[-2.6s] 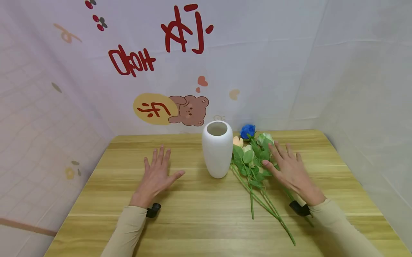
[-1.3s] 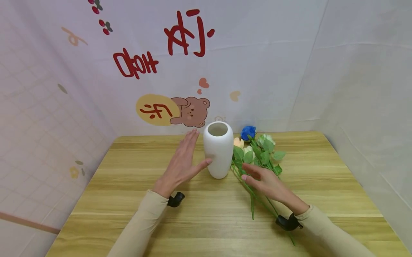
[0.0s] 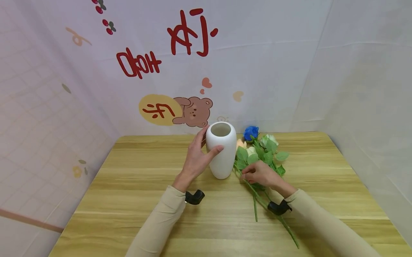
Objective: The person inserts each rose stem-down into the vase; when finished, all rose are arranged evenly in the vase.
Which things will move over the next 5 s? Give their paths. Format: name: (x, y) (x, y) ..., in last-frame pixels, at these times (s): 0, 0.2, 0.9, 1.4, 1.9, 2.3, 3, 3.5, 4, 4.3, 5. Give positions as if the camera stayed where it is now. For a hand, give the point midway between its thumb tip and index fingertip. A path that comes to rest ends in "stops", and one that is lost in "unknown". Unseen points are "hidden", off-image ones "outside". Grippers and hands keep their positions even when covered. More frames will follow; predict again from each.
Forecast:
pale blue-white rose: (244, 179) (245, 173) (248, 143) (247, 112) (233, 66) (228, 48) (224, 94) (222, 111) (215, 125) stops
right hand: (243, 177) (244, 172) (250, 149) (248, 119) (234, 76) (227, 62) (222, 105) (221, 120) (226, 123) (240, 133) (258, 161)

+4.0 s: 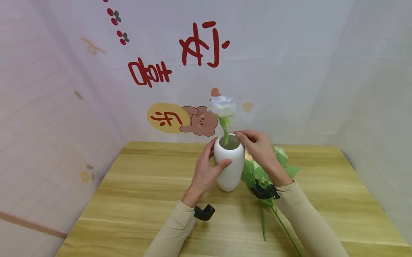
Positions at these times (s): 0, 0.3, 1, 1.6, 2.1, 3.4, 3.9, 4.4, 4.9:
peach rose: (254, 179) (254, 179) (254, 179) (254, 179) (260, 183) (278, 131) (286, 95) (265, 96) (241, 121)
right hand: (235, 134) (249, 144) (267, 173) (264, 186) (257, 190) (275, 139) (282, 108) (261, 105) (241, 129)

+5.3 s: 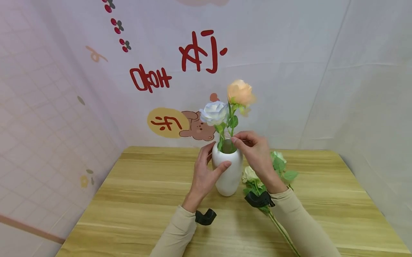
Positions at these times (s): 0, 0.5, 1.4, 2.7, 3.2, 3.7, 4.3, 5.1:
cream-yellow rose: (267, 210) (267, 210) (267, 210) (272, 193) (278, 154) (300, 119) (287, 88) (247, 117)
right hand: (232, 140) (240, 148) (268, 190) (272, 199) (280, 165) (291, 138) (274, 107) (242, 133)

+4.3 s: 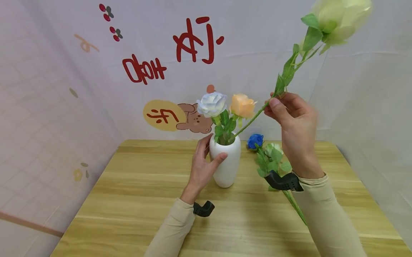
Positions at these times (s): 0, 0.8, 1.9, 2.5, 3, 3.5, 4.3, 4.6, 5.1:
cream-yellow rose: (285, 79) (243, 111) (234, 134) stops
light green rose: (282, 168) (282, 168) (282, 168) (282, 168) (282, 168) (284, 186) (286, 177) (288, 169) (297, 155)
dark blue rose: (268, 166) (268, 166) (268, 166) (268, 166) (268, 166) (268, 166) (270, 167) (277, 167) (283, 162)
right hand: (272, 100) (238, 128) (246, 150) (271, 162) (289, 177) (286, 193) (292, 181) (293, 177) (292, 167)

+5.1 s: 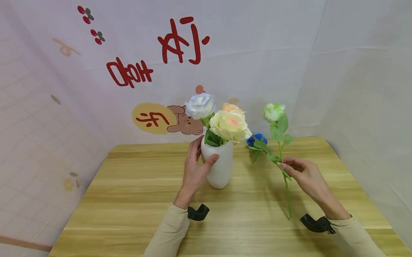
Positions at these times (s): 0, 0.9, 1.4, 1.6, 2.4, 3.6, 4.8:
light green rose: (281, 153) (269, 135) (271, 131) (280, 121) (299, 87) (261, 97) (244, 126)
dark blue rose: (274, 159) (261, 143) (248, 178) stops
right hand: (283, 163) (273, 149) (278, 143) (283, 133) (291, 97) (257, 107) (231, 142)

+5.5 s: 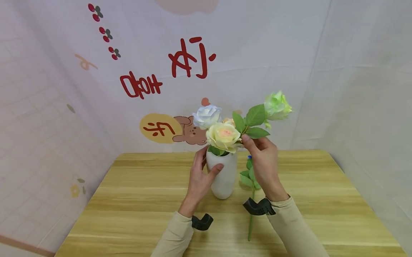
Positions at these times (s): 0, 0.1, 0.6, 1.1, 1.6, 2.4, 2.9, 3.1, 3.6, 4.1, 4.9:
light green rose: (249, 131) (248, 130) (247, 140) (244, 145) stops
dark blue rose: (253, 186) (253, 186) (253, 186) (253, 186) (253, 186) (253, 186) (253, 186) (253, 186) (251, 184) (254, 181) (275, 147)
right hand: (244, 136) (243, 135) (241, 142) (237, 146) (243, 154) (258, 178) (255, 194) (255, 196) (252, 200) (257, 194) (272, 166)

